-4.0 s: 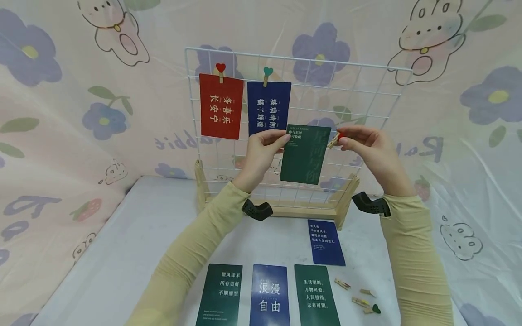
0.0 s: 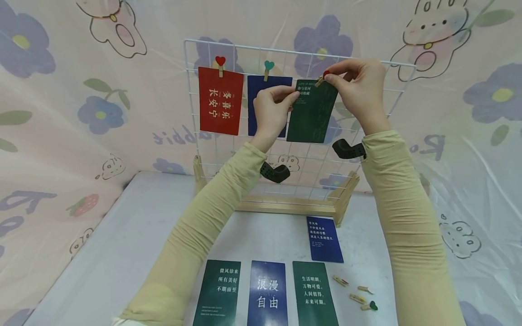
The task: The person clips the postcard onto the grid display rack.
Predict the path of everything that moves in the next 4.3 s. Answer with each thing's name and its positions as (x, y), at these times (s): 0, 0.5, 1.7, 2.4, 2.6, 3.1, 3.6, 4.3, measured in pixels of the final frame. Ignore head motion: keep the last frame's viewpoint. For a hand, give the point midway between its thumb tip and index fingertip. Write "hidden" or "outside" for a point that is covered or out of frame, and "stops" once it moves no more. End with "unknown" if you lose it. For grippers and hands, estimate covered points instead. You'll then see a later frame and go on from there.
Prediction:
left hand: (300, 89) (300, 90) (293, 100) (284, 120) (281, 131) (276, 162) (279, 190) (289, 222)
right hand: (330, 70) (330, 68) (338, 99) (342, 119) (344, 132) (350, 163) (353, 194) (357, 234)

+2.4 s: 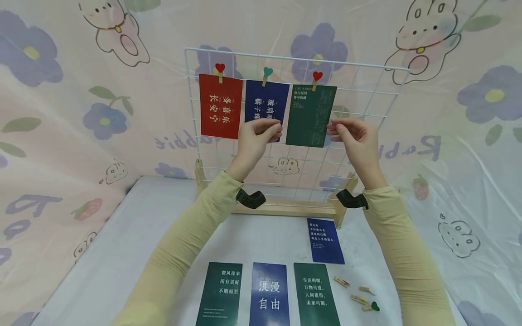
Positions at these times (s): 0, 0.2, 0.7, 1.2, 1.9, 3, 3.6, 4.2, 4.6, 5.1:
left hand: (282, 124) (279, 134) (275, 164) (278, 192) (289, 223) (304, 232) (310, 228) (311, 229) (313, 233) (315, 231)
right hand: (338, 122) (340, 134) (348, 165) (351, 195) (356, 234) (366, 269) (360, 277) (357, 278) (354, 278) (349, 279)

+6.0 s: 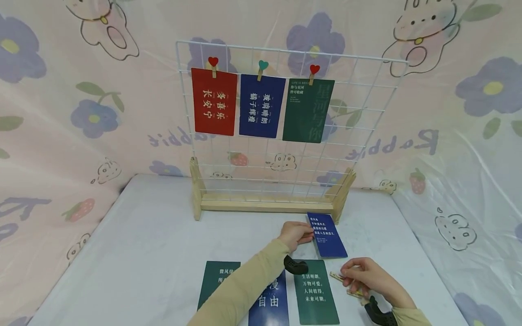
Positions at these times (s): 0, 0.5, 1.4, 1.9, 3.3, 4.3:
blue postcard with four lines of white text: (327, 235) (327, 235) (324, 237) (318, 238) (308, 232) (311, 219)
wooden clip with red heart: (337, 277) (337, 277) (337, 274) (342, 261) (339, 249) (343, 229)
left hand: (316, 230) (315, 230) (312, 230) (306, 230) (295, 226) (300, 213)
right hand: (344, 275) (342, 276) (343, 274) (348, 263) (345, 246) (350, 229)

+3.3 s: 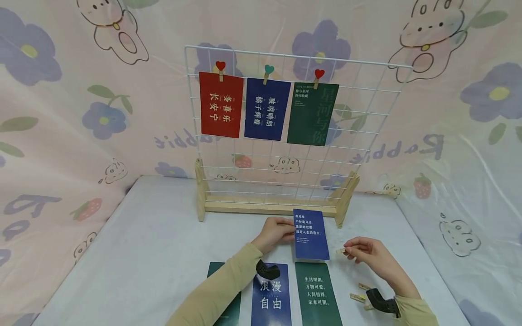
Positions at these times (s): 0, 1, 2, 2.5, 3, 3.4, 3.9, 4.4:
blue postcard with four lines of white text: (311, 235) (315, 222) (321, 195) (331, 181) (341, 161) (351, 143) (354, 126) (354, 121)
wooden clip with red heart: (343, 252) (347, 232) (352, 205) (359, 187) (368, 163) (376, 140) (385, 117) (388, 93)
left hand: (298, 229) (303, 216) (308, 189) (317, 175) (327, 155) (335, 137) (339, 119) (340, 114)
right hand: (349, 249) (353, 232) (358, 201) (367, 185) (378, 160) (388, 137) (398, 112) (402, 87)

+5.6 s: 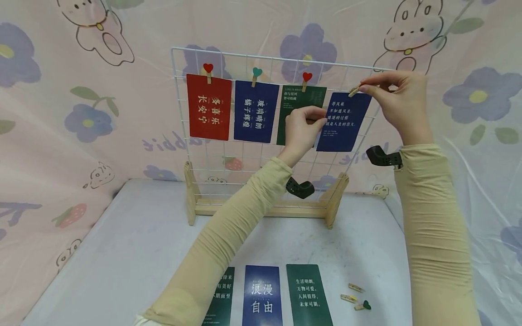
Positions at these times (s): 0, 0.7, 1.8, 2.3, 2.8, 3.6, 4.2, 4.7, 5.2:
left hand: (330, 114) (330, 112) (330, 112) (330, 114) (326, 122) (302, 149) (272, 174) (261, 189) (236, 209)
right hand: (366, 81) (365, 78) (360, 78) (371, 79) (371, 97) (357, 139) (350, 171) (354, 192) (358, 215)

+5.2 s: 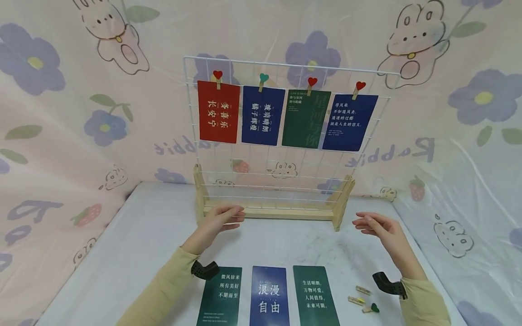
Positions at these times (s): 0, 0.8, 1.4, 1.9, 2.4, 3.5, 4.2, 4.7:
left hand: (243, 210) (222, 230) (210, 244) (208, 258) (212, 270) (211, 273) (208, 269) (210, 267)
right hand: (364, 217) (363, 243) (361, 257) (362, 265) (364, 272) (372, 280) (375, 285) (370, 286)

